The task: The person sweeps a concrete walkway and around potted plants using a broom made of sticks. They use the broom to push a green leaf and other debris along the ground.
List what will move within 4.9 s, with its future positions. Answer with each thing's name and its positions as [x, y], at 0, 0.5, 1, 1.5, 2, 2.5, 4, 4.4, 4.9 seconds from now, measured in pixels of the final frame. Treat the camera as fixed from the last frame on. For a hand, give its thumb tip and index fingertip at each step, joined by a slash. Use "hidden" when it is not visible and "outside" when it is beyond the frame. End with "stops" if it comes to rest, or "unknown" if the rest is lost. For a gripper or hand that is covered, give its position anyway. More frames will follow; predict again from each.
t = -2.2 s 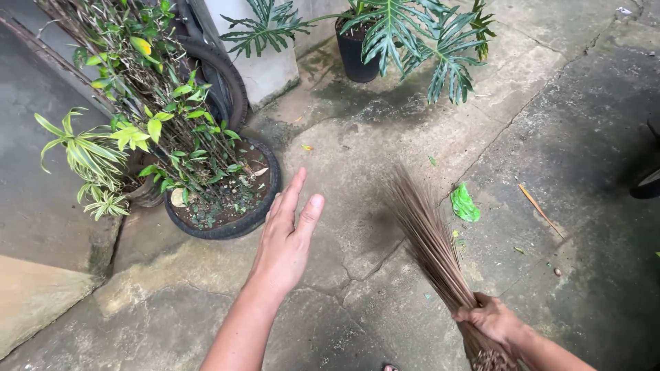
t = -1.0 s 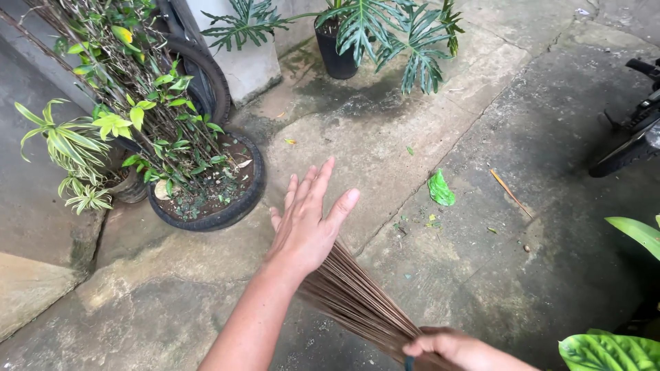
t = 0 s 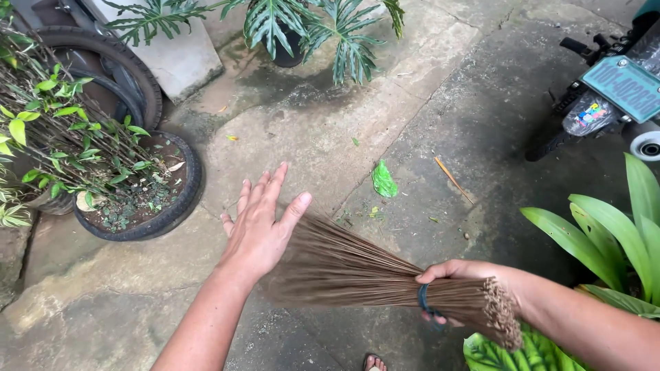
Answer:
brown stick broom: [390, 280] [436, 220] [403, 268] [414, 223] [318, 212] [303, 203] [300, 152] [190, 153] [210, 165]
crumpled bright green leaf: [384, 180] [424, 134] [429, 141] stops
yellow-green leaf scrap: [374, 210] [440, 155] [426, 172] stops
left hand: [310, 198]/[283, 165] [313, 196]/[283, 163] [314, 190]/[282, 155] [308, 188]/[278, 153] [244, 168]/[219, 136] [177, 156]/[156, 136] [147, 138]/[114, 125] [115, 144]/[81, 127] [85, 143]/[51, 124]
right hand: [422, 283]/[419, 304] [442, 253]/[450, 243] [432, 278]/[432, 294] [419, 259]/[433, 239] [332, 205]/[335, 222] [298, 231]/[316, 221] [298, 163]/[302, 175] [209, 165]/[213, 185] [221, 191]/[227, 195]

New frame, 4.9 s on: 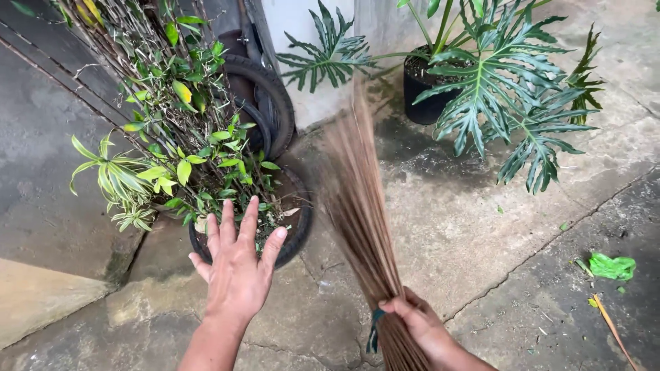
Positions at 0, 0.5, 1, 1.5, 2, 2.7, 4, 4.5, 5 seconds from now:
brown stick broom: [373, 258] [364, 224] [347, 260] [415, 214] [424, 211] [393, 258] [459, 267] [475, 305] [521, 281]
left hand: [284, 233]/[253, 198] [291, 227]/[257, 191] [305, 213]/[274, 178] [286, 212]/[256, 177] [307, 214]/[275, 178] [333, 218]/[304, 181] [366, 219]/[338, 175] [440, 215]/[404, 175] [427, 245]/[385, 208]
right hand: [385, 300]/[382, 297] [375, 245]/[370, 256] [369, 282]/[368, 296] [430, 223]/[424, 236] [436, 253]/[435, 255] [402, 300]/[398, 305] [466, 292]/[458, 302] [522, 316]/[519, 340] [543, 305]/[532, 319]

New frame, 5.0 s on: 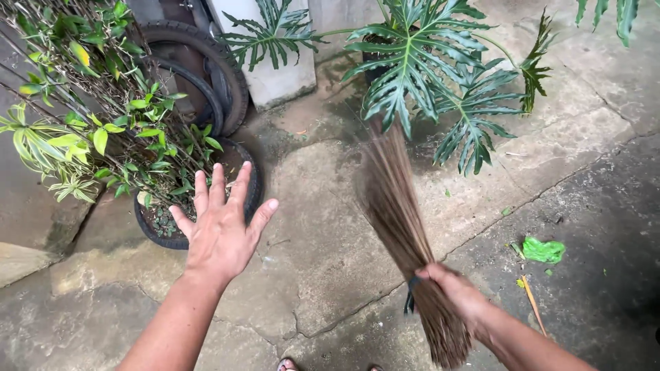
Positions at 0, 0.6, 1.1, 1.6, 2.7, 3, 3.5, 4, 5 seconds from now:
brown stick broom: [409, 249] [385, 255] [356, 218] [377, 185] [287, 125] [300, 107] [290, 120] [286, 130] [296, 123]
left hand: [277, 205]/[245, 165] [275, 203]/[245, 160] [261, 183]/[236, 140] [222, 130]/[202, 90] [233, 73]/[211, 41] [240, 68]/[218, 35] [246, 72]/[222, 40] [250, 64]/[226, 35] [248, 74]/[225, 41]
right hand: [421, 273]/[415, 286] [401, 272]/[405, 285] [364, 238]/[360, 249] [372, 198]/[384, 208] [292, 132]/[284, 151] [304, 119]/[301, 133] [301, 129]/[295, 145] [294, 150]/[286, 164] [304, 134]/[302, 148]

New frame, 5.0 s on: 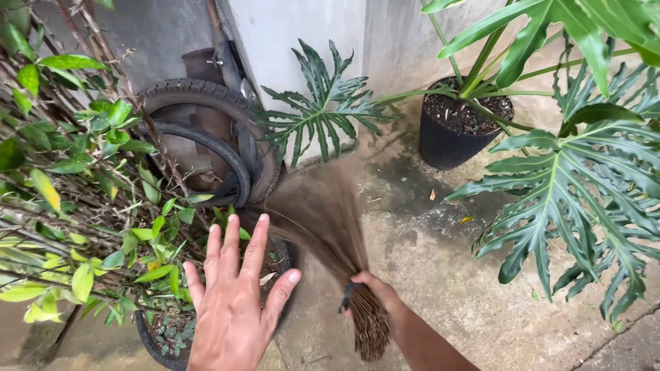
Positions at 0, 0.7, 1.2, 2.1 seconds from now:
brown stick broom: [342, 258] [346, 266] [338, 283] [399, 271]
left hand: [296, 274]/[262, 212] [313, 269]/[279, 205] [317, 271]/[282, 206] [346, 287]/[325, 208]
right hand: [354, 282]/[349, 293] [357, 291]/[349, 306] [355, 344]/[352, 348] [418, 291]/[410, 298]

